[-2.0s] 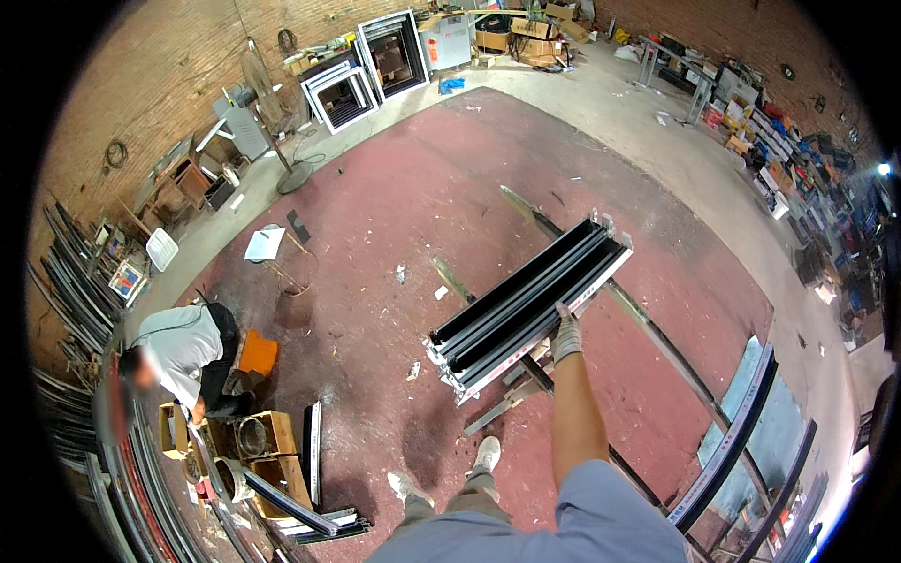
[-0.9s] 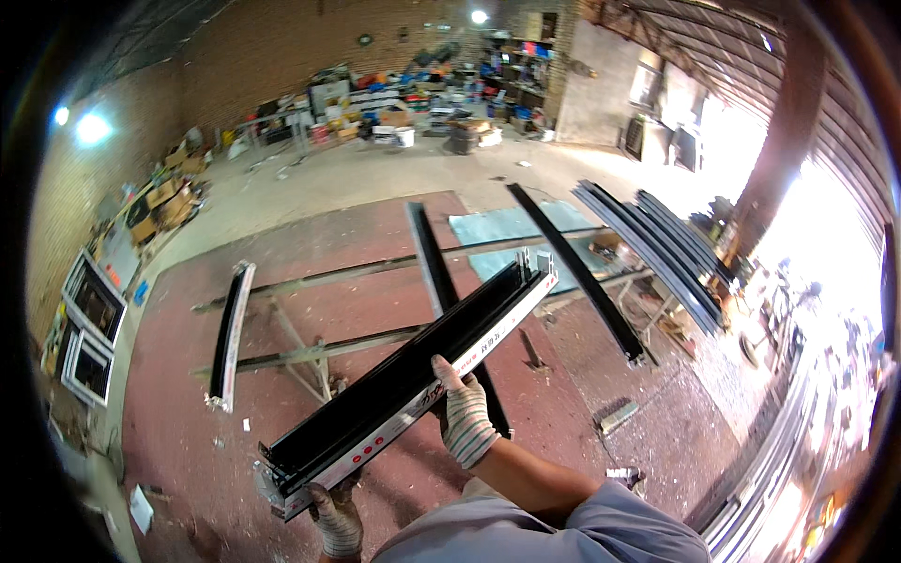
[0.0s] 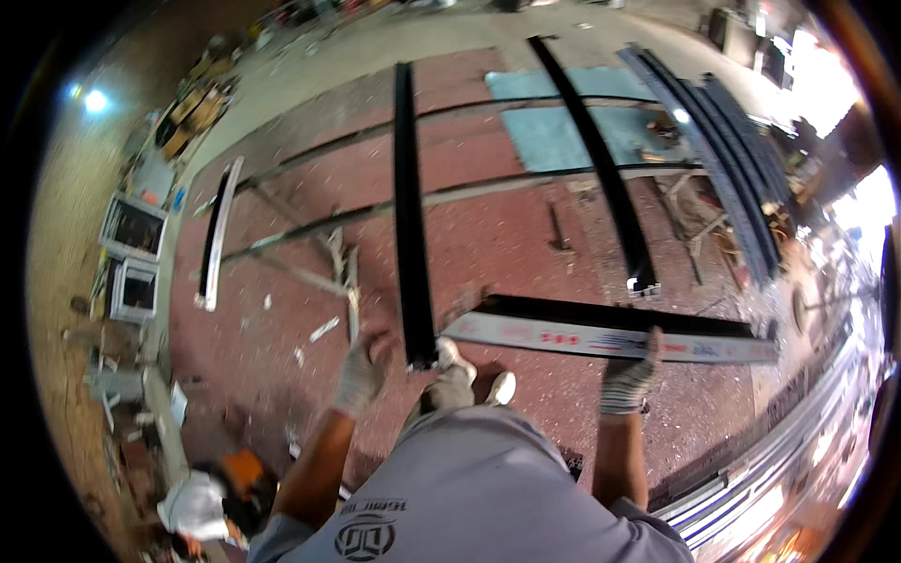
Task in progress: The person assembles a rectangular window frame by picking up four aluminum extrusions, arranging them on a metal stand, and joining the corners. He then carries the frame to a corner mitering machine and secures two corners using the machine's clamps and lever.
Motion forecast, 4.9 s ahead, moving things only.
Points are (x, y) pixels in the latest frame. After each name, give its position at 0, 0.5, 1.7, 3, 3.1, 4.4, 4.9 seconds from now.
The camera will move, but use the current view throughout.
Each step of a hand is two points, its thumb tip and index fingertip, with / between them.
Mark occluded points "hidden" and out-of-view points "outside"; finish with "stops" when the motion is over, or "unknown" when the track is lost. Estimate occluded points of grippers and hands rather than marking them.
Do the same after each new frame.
short black aluminum extrusion: (612, 332) (587, 379) (550, 372) (548, 364) (547, 365) (521, 387) (494, 380)
long black aluminum extrusion: (408, 208) (410, 207) (421, 211) (423, 214) (421, 214) (412, 195) (377, 202)
left hand: (391, 346)/(387, 332) (412, 341)/(408, 350) (425, 417)/(402, 352) (413, 403)/(406, 359) (412, 403)/(406, 360) (410, 316)/(409, 312) (381, 319)/(378, 307)
right hand: (656, 330)/(638, 307) (618, 367)/(606, 359) (565, 362)/(551, 355) (561, 353)/(553, 348) (562, 354)/(554, 349) (574, 382)/(557, 377) (548, 379)/(538, 371)

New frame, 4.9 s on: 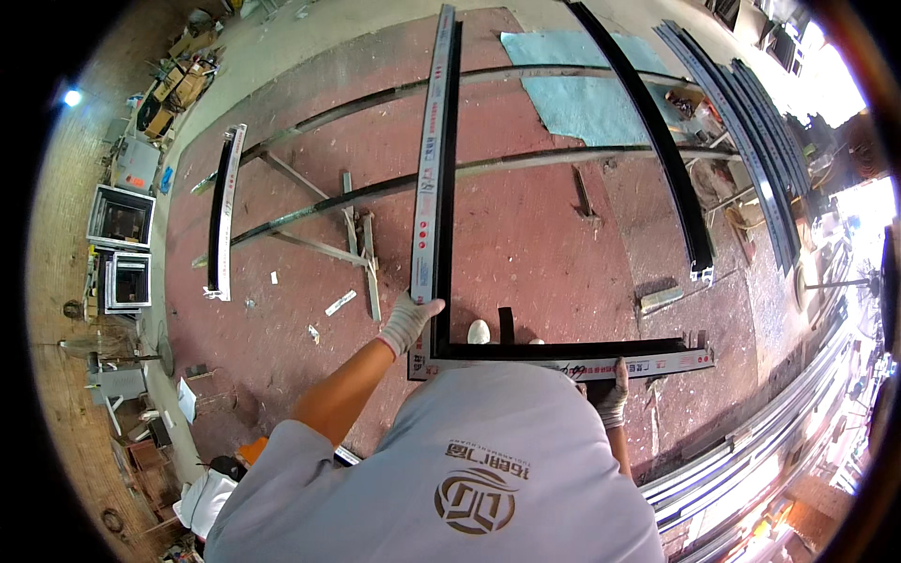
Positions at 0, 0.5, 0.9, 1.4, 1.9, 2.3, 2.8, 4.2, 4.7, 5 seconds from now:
short black aluminum extrusion: (566, 362) (544, 334) (554, 317) (543, 321) stops
long black aluminum extrusion: (438, 169) (367, 185) (366, 162) (456, 129) (491, 129) (478, 158) stops
long black aluminum extrusion: (656, 129) (656, 129) (656, 129) (656, 129) (655, 140) (635, 128) (602, 134) (604, 133) (609, 137) (610, 140)
left hand: (443, 302)/(433, 287) (400, 304)/(393, 294) (381, 283)/(357, 272) (545, 339)/(542, 303) (567, 334)/(562, 299) (570, 333)/(566, 301) (572, 331)/(568, 301) (573, 322)/(570, 298) (575, 330)/(570, 296) (572, 332)/(567, 295)
right hand: (622, 360)/(608, 352) (591, 325)/(577, 315) (642, 296)/(628, 292) (634, 307)/(616, 302) (685, 217)/(687, 217) (656, 200)/(671, 188) (630, 203)/(642, 190) (633, 215)/(646, 204) stops

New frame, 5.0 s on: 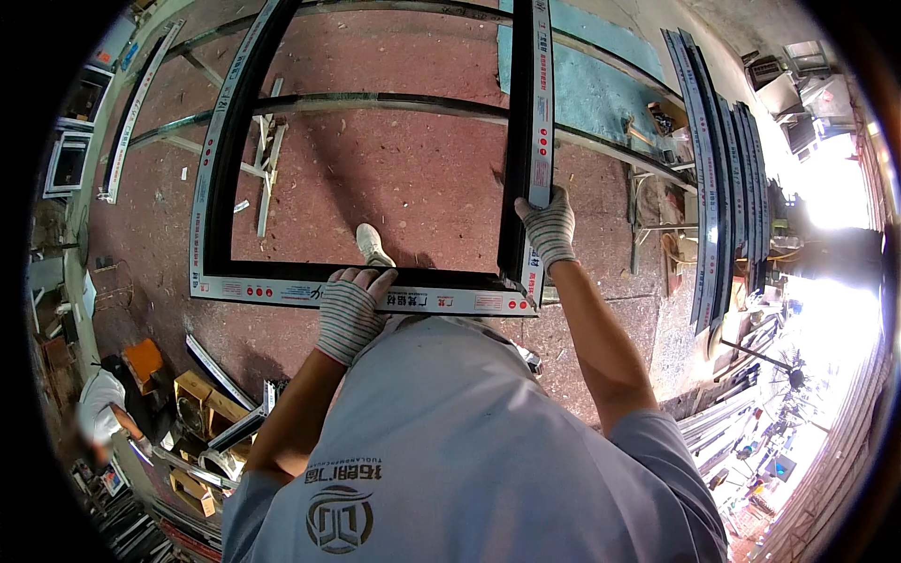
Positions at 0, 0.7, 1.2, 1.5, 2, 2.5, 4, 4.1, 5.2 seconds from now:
long black aluminum extrusion: (531, 108) (535, 107) (531, 104) (546, 104) (540, 110) (544, 95) hidden hidden (571, 60)
left hand: (390, 311)/(391, 269) (399, 315)/(385, 260) (398, 304)/(383, 267) (400, 311)/(386, 265) (389, 304)/(381, 270) (393, 299)/(385, 260) (162, 380)/(171, 381) (162, 380)/(171, 382) (81, 271)/(85, 275)
right hand: (519, 204)/(545, 192) (519, 209)/(541, 200) (518, 209)/(539, 199) (525, 211)/(547, 202) (520, 223)/(542, 214) (528, 214)/(549, 206) (141, 154)/(148, 148) (143, 143)/(151, 137) (153, 101)/(171, 101)

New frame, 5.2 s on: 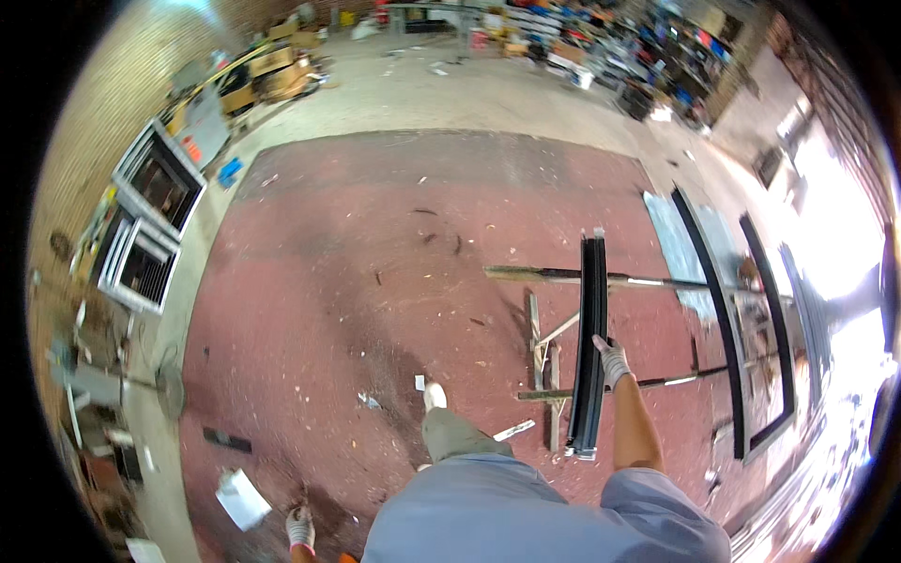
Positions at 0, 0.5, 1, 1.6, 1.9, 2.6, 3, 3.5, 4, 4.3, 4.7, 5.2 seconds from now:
short black aluminum extrusion: (590, 345) (578, 333) (550, 267) (631, 190) (656, 168) (690, 139) (705, 125) (720, 136) (742, 166) (745, 184) (743, 188) (730, 184)
left hand: (308, 506)/(310, 508) (317, 375)/(314, 378) (333, 225)/(328, 230) (436, 149)/(432, 153) (479, 130)/(477, 136) (605, 100)/(607, 108) (668, 105)/(672, 115) (708, 126)/(707, 133) (743, 156)/(739, 166) (751, 176)/(746, 186) (757, 195)/(749, 201) (745, 198)/(736, 198)
right hand: (597, 336)/(602, 338) (576, 342)/(584, 344) (559, 277)/(561, 288) (645, 200)/(642, 210) (678, 176)/(676, 187) (699, 144)/(699, 154) (704, 133)/(703, 141) (714, 150)/(712, 157) (733, 184)/(730, 194) (727, 198)/(723, 215) (714, 186)/(713, 199) (694, 171)/(692, 181)

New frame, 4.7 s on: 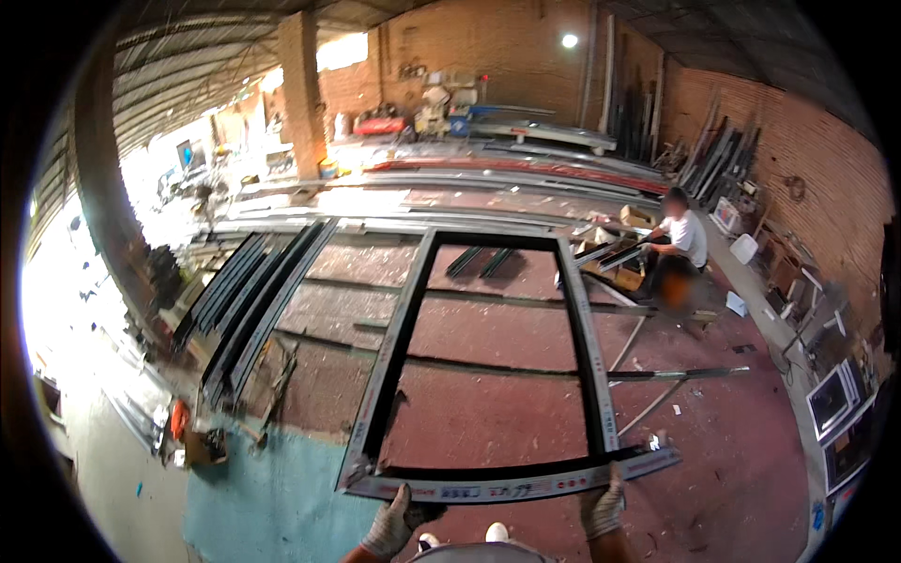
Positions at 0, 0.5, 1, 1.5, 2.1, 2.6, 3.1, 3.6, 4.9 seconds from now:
short black aluminum extrusion: (510, 484) (495, 528) (487, 537) (488, 532) (488, 531) (488, 530) (496, 531) (507, 528) (516, 523)
long black aluminum extrusion: (393, 338) (393, 338) (393, 338) (393, 338) (393, 338) (393, 338) (402, 357) stops
left hand: (403, 481)/(428, 484) (382, 510)/(397, 522) (383, 508)/(396, 518) (385, 507)/(399, 516) (383, 510)/(398, 517) (385, 512)/(391, 517) (356, 508)/(350, 503) (372, 521)/(361, 468) (386, 523)/(374, 472)
right hand: (620, 467)/(607, 456) (614, 520)/(602, 515) (592, 540)/(581, 534) (587, 535)/(578, 531) (582, 534)/(574, 529) (583, 531)/(574, 526) (570, 530)/(563, 524) (564, 523)/(557, 522) (581, 516)/(576, 515)

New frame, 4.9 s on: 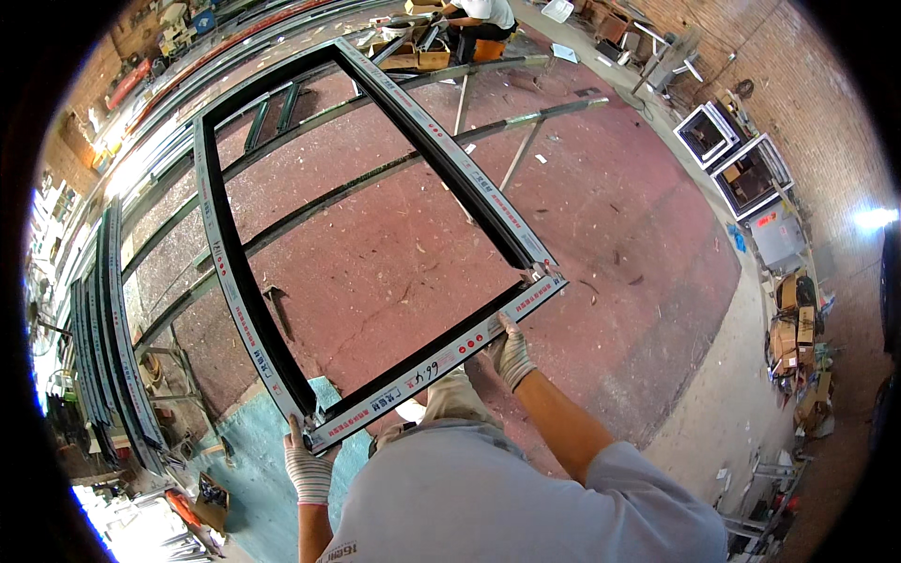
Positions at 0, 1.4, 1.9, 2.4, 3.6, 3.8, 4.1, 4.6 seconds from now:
short black aluminum extrusion: (443, 359) (436, 367) (413, 371) (413, 374) (412, 372) (414, 372) (415, 371) (428, 367)
long black aluminum extrusion: (229, 270) (234, 279) (227, 291) (228, 296) (228, 294) (229, 294) (230, 292) (233, 286)
left hand: (340, 448)/(287, 413) (300, 421)/(278, 408) (296, 419)/(288, 408) (294, 423)/(288, 413) (304, 436)/(293, 413) (309, 435)/(292, 412) (287, 418)/(284, 410) (285, 410)/(289, 410)
right hand: (501, 315)/(495, 316) (410, 382)/(407, 397) (363, 399)/(369, 398) (356, 398)/(354, 402) (351, 401)/(352, 404) (353, 402)/(353, 407) (353, 400)/(356, 404) (355, 404)/(348, 413)

